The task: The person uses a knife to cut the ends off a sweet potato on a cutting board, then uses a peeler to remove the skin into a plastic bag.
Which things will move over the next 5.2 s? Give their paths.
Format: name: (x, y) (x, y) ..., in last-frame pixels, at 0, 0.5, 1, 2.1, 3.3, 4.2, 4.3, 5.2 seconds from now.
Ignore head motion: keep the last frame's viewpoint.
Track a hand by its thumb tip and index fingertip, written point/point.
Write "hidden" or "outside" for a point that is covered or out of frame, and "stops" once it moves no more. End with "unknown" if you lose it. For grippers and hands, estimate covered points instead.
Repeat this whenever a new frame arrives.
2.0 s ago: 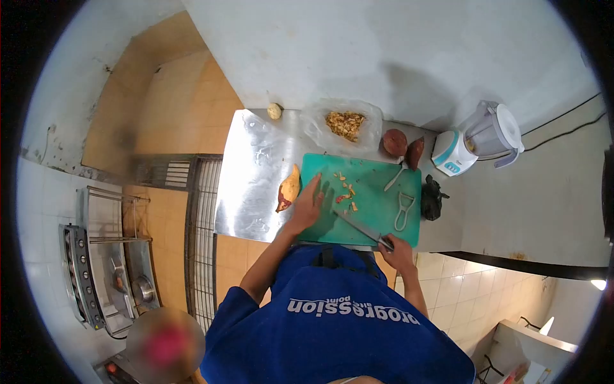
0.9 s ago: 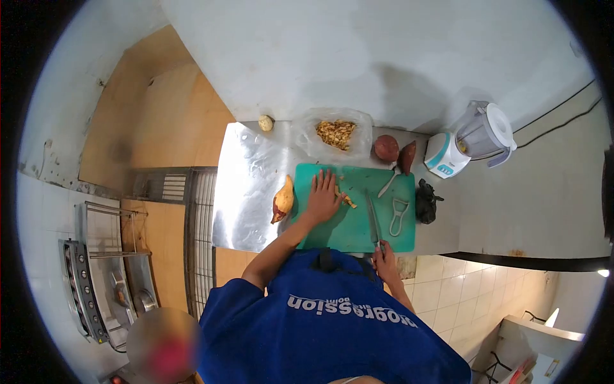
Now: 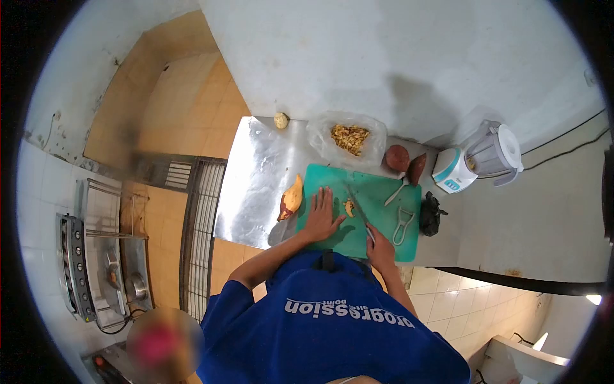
large steel kitchen knife: (361, 212) (374, 214) (384, 224) (370, 189) (363, 224) (376, 191) (372, 197) (355, 212)
small pile of sweet potato scraps: (349, 207) (356, 210) (351, 207) (348, 143) hidden hidden hidden hidden
left hand: (341, 212)/(327, 188) (359, 216)/(351, 188) (335, 218)/(330, 194) (365, 163)/(361, 136) (339, 226)/(332, 199) (358, 130)/(355, 119) (353, 132)/(350, 131) (331, 163)/(325, 158)
right hand: (370, 236)/(369, 224) (378, 239)/(380, 227) (386, 250)/(388, 239) (377, 198)/(375, 182) (368, 247)/(373, 230) (378, 208)/(381, 188) (374, 216)/(379, 195) (359, 238)/(364, 219)

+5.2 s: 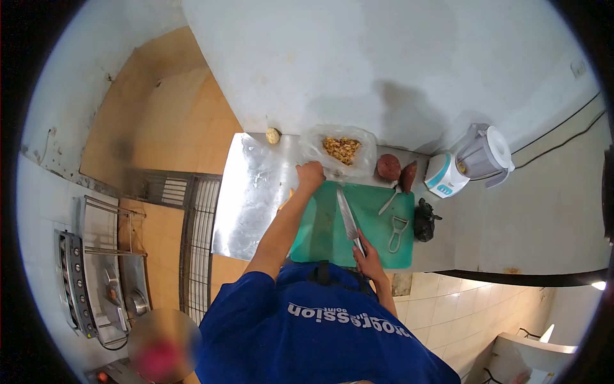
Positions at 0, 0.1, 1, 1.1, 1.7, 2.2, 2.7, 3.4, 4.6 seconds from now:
large steel kitchen knife: (349, 223) (345, 219) (369, 214) (369, 223) (354, 223) (362, 226) (368, 233) (351, 237) (349, 249)
left hand: (324, 175)/(317, 171) (323, 174)/(320, 172) (340, 147)/(335, 149) (336, 179)/(333, 181) (323, 241)/(316, 214) (337, 208)/(330, 184) (323, 240)/(315, 214) (335, 238)/(333, 207) (326, 254)/(323, 224)
right hand: (355, 248)/(358, 229) (350, 241)/(354, 222) (366, 242)/(375, 224) (369, 249)/(376, 233) (367, 240)/(365, 225) (367, 249)/(370, 233) (371, 256)/(375, 240) (361, 258)/(358, 241) (359, 269)/(360, 252)

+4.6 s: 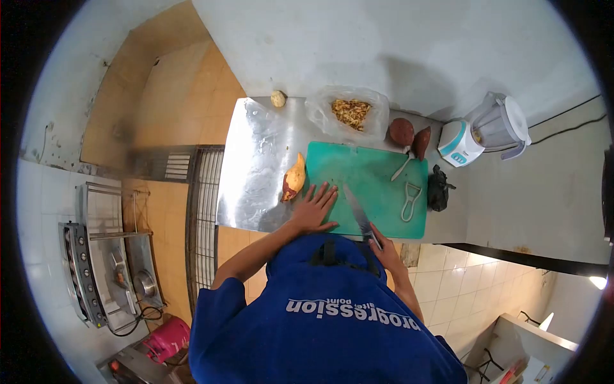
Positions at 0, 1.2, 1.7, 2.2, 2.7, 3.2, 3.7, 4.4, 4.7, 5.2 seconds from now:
large steel kitchen knife: (361, 216) (372, 168) (366, 172) (366, 150) (386, 186) (387, 175) stops
left hand: (337, 221)/(334, 190) (359, 111)/(353, 111) (343, 153)/(342, 149) (371, 157)/(370, 157) (351, 91)/(354, 92) (339, 106)/(344, 98) (355, 98)/(365, 96) (361, 111)/(353, 101) (374, 136)/(367, 117) (364, 123)/(367, 120)
right hand: (371, 238)/(372, 220) (376, 188)/(378, 169) (365, 204)/(371, 185) (372, 187)/(376, 166) (383, 217)/(392, 199) (381, 207)/(391, 191) (361, 92)/(365, 86) (379, 111)/(358, 109) (386, 118)/(366, 114) (381, 116)/(368, 110)

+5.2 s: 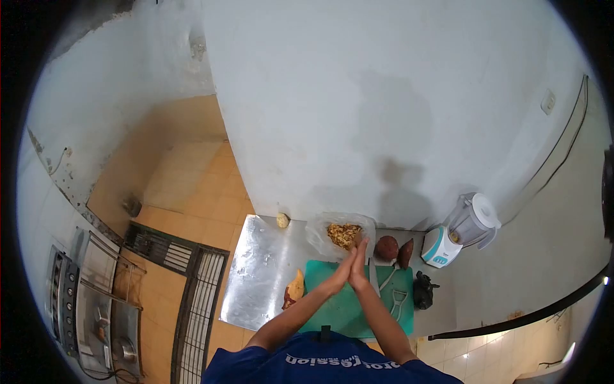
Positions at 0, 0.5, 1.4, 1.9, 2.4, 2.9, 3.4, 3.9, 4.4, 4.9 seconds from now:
partly peeled sweet potato: (295, 288) (295, 288) (302, 282) (346, 286) (365, 290) (365, 292) (337, 282) (320, 282) (344, 286) (343, 288)
white Y-shaped peeler: (397, 304) (397, 304) (397, 304) (397, 304) (397, 304) (397, 304) (397, 304) (397, 304) (397, 296) (398, 284)
left hand: (353, 246)/(356, 242) (351, 232)/(353, 227) (309, 292)/(297, 273) (344, 279)/(350, 279) (354, 282)/(364, 290) (362, 290)/(360, 294) (334, 273)/(342, 278) (315, 269)/(322, 269) (338, 275)/(346, 278) (335, 277)/(340, 279)
right hand: (367, 238)/(357, 233) (364, 239)/(355, 233) (324, 282)/(325, 269) (353, 274)/(349, 270) (375, 269)/(366, 268) (373, 270)/(364, 268) (354, 264)/(348, 256) (366, 291)/(365, 285) (389, 304)/(404, 286) (394, 290)/(401, 274)

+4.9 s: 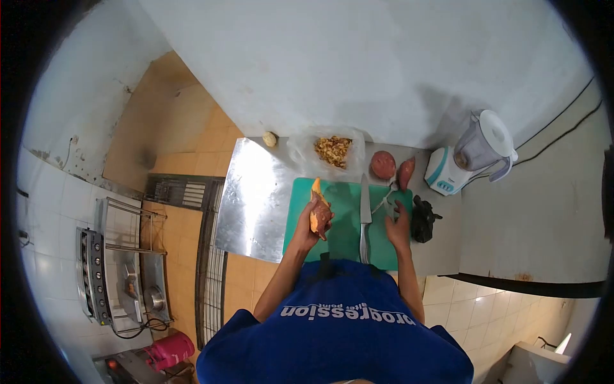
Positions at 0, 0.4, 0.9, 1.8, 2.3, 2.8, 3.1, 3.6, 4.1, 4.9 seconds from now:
partly peeled sweet potato: (319, 209) (324, 212) (334, 210) (333, 212) (311, 209) (329, 205) (338, 203) (333, 198) (334, 198) (318, 177)
white Y-shaped peeler: (391, 208) (385, 208) (376, 212) (370, 204) (346, 164) (355, 194) (356, 200) (350, 197) (350, 192) (338, 214)
left hand: (313, 196)/(323, 198) (320, 200)/(329, 204) (331, 196)/(339, 200) (329, 196)/(338, 201) (303, 194)/(314, 197) (322, 191)/(334, 193) (331, 191)/(343, 188) (336, 194)/(334, 183) (331, 194)/(330, 180) (313, 174)/(311, 163)
right hand: (388, 215)/(398, 198) (390, 205)/(382, 189) (388, 202)/(374, 194) (378, 193)/(366, 184) (344, 169)/(350, 159) (355, 196)/(356, 178) (356, 204)/(356, 185) (352, 201)/(351, 179) (353, 197)/(353, 175) (340, 217)/(337, 198)

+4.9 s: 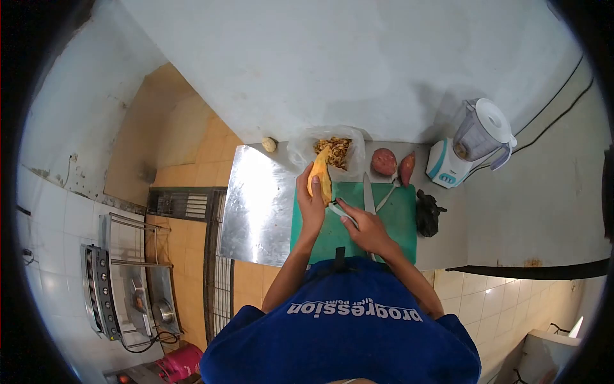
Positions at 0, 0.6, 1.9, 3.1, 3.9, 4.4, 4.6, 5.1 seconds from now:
partly peeled sweet potato: (320, 178) (322, 178) (327, 190) (323, 180) (306, 204) (301, 235) (300, 230) (294, 226)
white Y-shaped peeler: (342, 213) (343, 205) (370, 196) (354, 166) (371, 170) (366, 212) (338, 211) (333, 214)
clear plastic bag of peels: (331, 152) (331, 152) (331, 152) (329, 152) (329, 184) (333, 211) stops
left hand: (315, 175)/(312, 164) (313, 174)/(313, 162) (319, 182)/(322, 172) (311, 168)/(323, 171) (296, 194)/(309, 194) (290, 226)/(301, 227) (289, 220)/(300, 221) (282, 218)/(292, 216)
right hand: (345, 216)/(341, 197) (346, 210)/(342, 188) (381, 187)/(364, 181) (352, 169)/(356, 154) (361, 174)/(363, 163) (357, 209)/(361, 202) (338, 215)/(342, 206) (336, 220)/(341, 213)

